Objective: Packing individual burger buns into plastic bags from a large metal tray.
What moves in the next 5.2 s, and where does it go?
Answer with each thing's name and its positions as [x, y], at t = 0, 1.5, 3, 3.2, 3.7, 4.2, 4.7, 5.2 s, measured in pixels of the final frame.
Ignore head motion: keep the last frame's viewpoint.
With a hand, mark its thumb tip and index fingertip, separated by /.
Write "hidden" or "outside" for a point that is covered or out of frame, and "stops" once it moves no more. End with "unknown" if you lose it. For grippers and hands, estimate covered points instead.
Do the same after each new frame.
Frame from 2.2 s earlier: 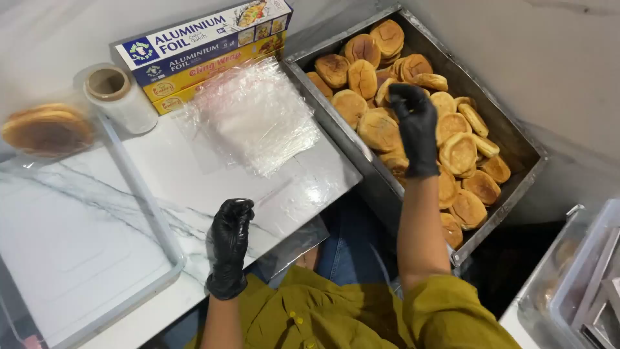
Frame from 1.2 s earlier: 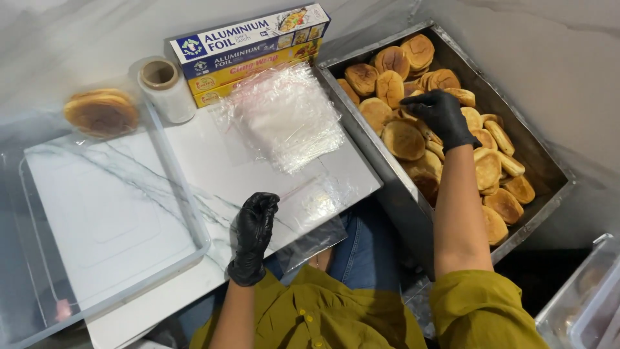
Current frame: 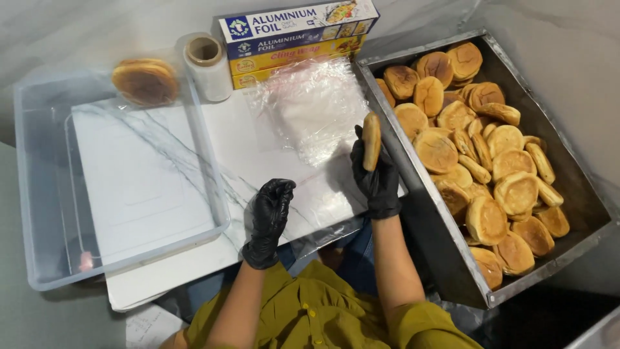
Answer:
golden-brown burger bun: [371, 142] [350, 155] [324, 167] [324, 163] [325, 180] [321, 189] [316, 187] [313, 198]
clear plastic bag: [325, 208] [310, 218] [311, 222] [309, 222] [310, 223] stops
left hand: [289, 185]/[291, 183] [263, 191]/[269, 191] [296, 195]/[297, 195] [292, 192]/[293, 192] [292, 196]/[290, 194] [294, 195]/[288, 193] [287, 194]/[284, 193] [290, 189]/[284, 188]
right hand: [386, 137]/[378, 133] [359, 162]/[358, 144] [342, 171]/[340, 143] [336, 183]/[343, 140] [333, 180]/[339, 147] [327, 183]/[330, 158] [324, 190]/[326, 157] [316, 192]/[312, 169]

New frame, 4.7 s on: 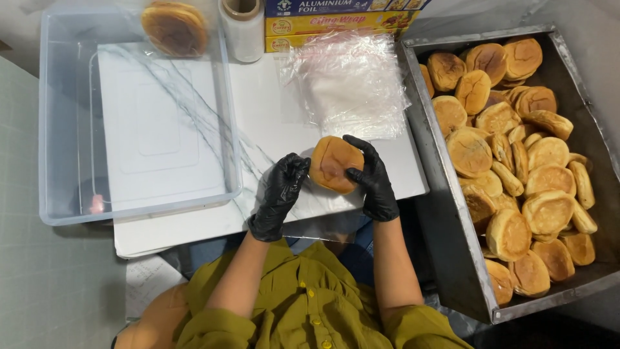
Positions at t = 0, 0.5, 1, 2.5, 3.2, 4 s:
golden-brown burger bun: [336, 165] [331, 176] [328, 189] [336, 130] [336, 140] [334, 141]
clear plastic bag: [324, 202] [322, 206] [321, 206] [336, 157] [333, 160] [334, 152]
left hand: [303, 168]/[301, 166] [308, 163]/[302, 161] [307, 162]/[303, 163] [330, 111]/[307, 119] [331, 115]/[310, 122] [330, 110]/[315, 117]
right hand: [344, 170]/[352, 135] [335, 170]/[335, 146] [332, 174]/[331, 161] [352, 113]/[358, 108] [363, 107]/[363, 106] [376, 110]/[374, 97]

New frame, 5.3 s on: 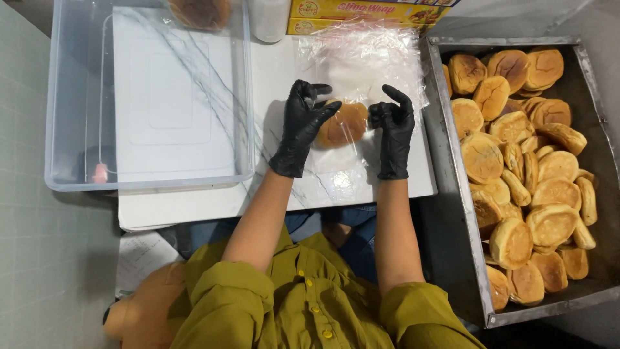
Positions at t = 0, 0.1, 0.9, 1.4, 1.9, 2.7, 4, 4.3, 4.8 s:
golden-brown burger bun: [342, 124] [343, 121] [346, 126] [366, 113] [365, 112] [348, 122] [332, 100] [335, 98] [342, 103]
clear plastic bag: [342, 138] [343, 135] [344, 136] [360, 122] [362, 119] [351, 122] [335, 105] [336, 103] [343, 108]
left hand: [341, 103]/[314, 96] [338, 100]/[312, 93] [343, 103]/[321, 93] [358, 113]/[357, 101] [339, 97]/[346, 89] [329, 94]/[341, 88] [294, 77]/[300, 65] [299, 77]/[302, 64] [304, 81]/[311, 67]
right hand: [379, 103]/[385, 87] [383, 103]/[382, 93] [349, 124]/[360, 94] [373, 108]/[396, 84] [403, 95]/[397, 85] [398, 100]/[395, 94] [377, 105]/[378, 92] [371, 108]/[376, 103] [377, 102]/[378, 103]

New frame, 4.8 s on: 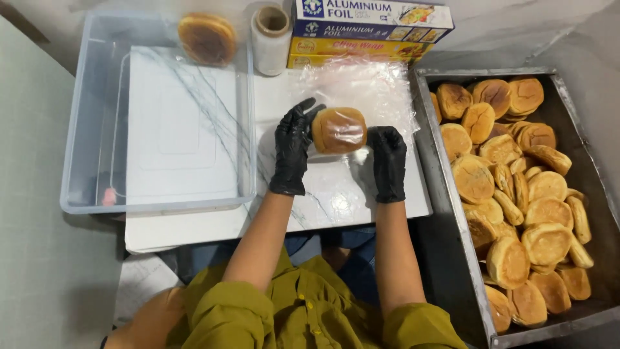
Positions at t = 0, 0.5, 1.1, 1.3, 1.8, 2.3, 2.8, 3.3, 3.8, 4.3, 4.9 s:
golden-brown burger bun: [339, 131] [356, 129] [358, 130] [358, 131] [359, 131] [356, 132] [353, 129] [355, 135] [348, 125] [345, 122] [353, 135]
clear plastic bag: [340, 135] [352, 132] [356, 133] [356, 135] [354, 135] [355, 137] [353, 134] [355, 139] [351, 131] [347, 128] [353, 139]
left hand: [304, 111]/[310, 99] [327, 120]/[314, 105] [349, 134]/[333, 109] [352, 132]/[342, 118] [329, 126]/[330, 118] [353, 141]/[345, 123] [350, 135]/[341, 120] [350, 139]/[342, 124] [344, 127]/[335, 115] [340, 125]/[331, 112] [346, 140]/[339, 124]
right hand: [371, 129]/[372, 130] [367, 133]/[372, 129] [369, 132]/[376, 125] [367, 135]/[373, 127] [369, 135]/[377, 128] [373, 132]/[376, 127] [381, 127]/[383, 129] [385, 128]/[386, 130] [378, 133]/[380, 134] [374, 134]/[377, 135] [393, 131]/[388, 123]

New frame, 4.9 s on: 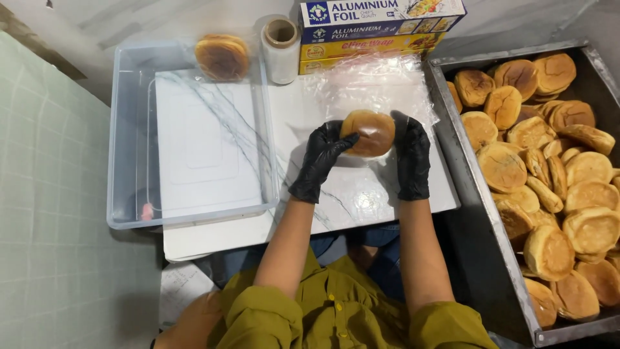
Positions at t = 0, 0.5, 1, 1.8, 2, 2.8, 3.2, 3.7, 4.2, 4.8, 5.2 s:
left hand: [360, 138]/[352, 124] [367, 145]/[360, 134] [347, 132]/[356, 124] [358, 131]/[352, 117] [358, 130]/[353, 118] [349, 126]/[346, 121] [346, 129]/[347, 120] [342, 121]/[349, 122] [349, 129]/[347, 120] [340, 124]/[348, 118] [339, 125]/[345, 122]
right hand: [407, 125]/[402, 116] [406, 122]/[398, 118] [391, 131]/[397, 121] [387, 131]/[383, 128] [395, 125]/[388, 125] [411, 128]/[411, 126] [411, 130]/[412, 128] [407, 130]/[405, 130] [398, 130]/[400, 129] [399, 130]/[399, 128] [393, 126]/[398, 126]

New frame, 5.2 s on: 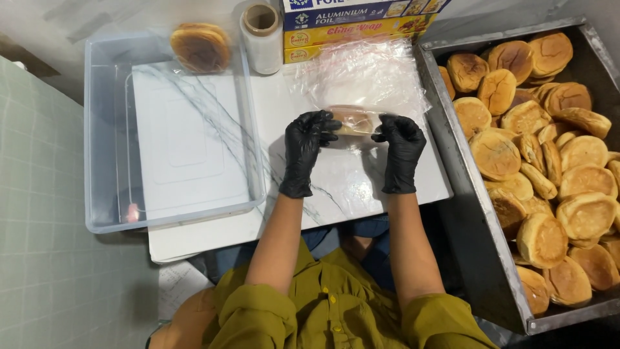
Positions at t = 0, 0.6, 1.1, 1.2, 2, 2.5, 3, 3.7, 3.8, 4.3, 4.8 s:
left hand: [325, 117]/[332, 114] [313, 119]/[297, 103] [303, 121]/[297, 108] [307, 113]/[304, 103] [361, 148]/[360, 121] [349, 141]/[362, 120] [353, 141]/[364, 122] [346, 138]/[353, 114] [345, 137]/[352, 114] [334, 137]/[350, 111] [313, 136]/[325, 108]
right hand: [381, 116]/[387, 116] [378, 119]/[383, 122] [376, 120]/[381, 122] [377, 120]/[381, 123] [377, 120]/[382, 123] [379, 118]/[384, 121] [397, 117]/[402, 111] [364, 141]/[354, 112] [364, 142]/[355, 114] [358, 139]/[347, 112] [363, 138]/[358, 113]

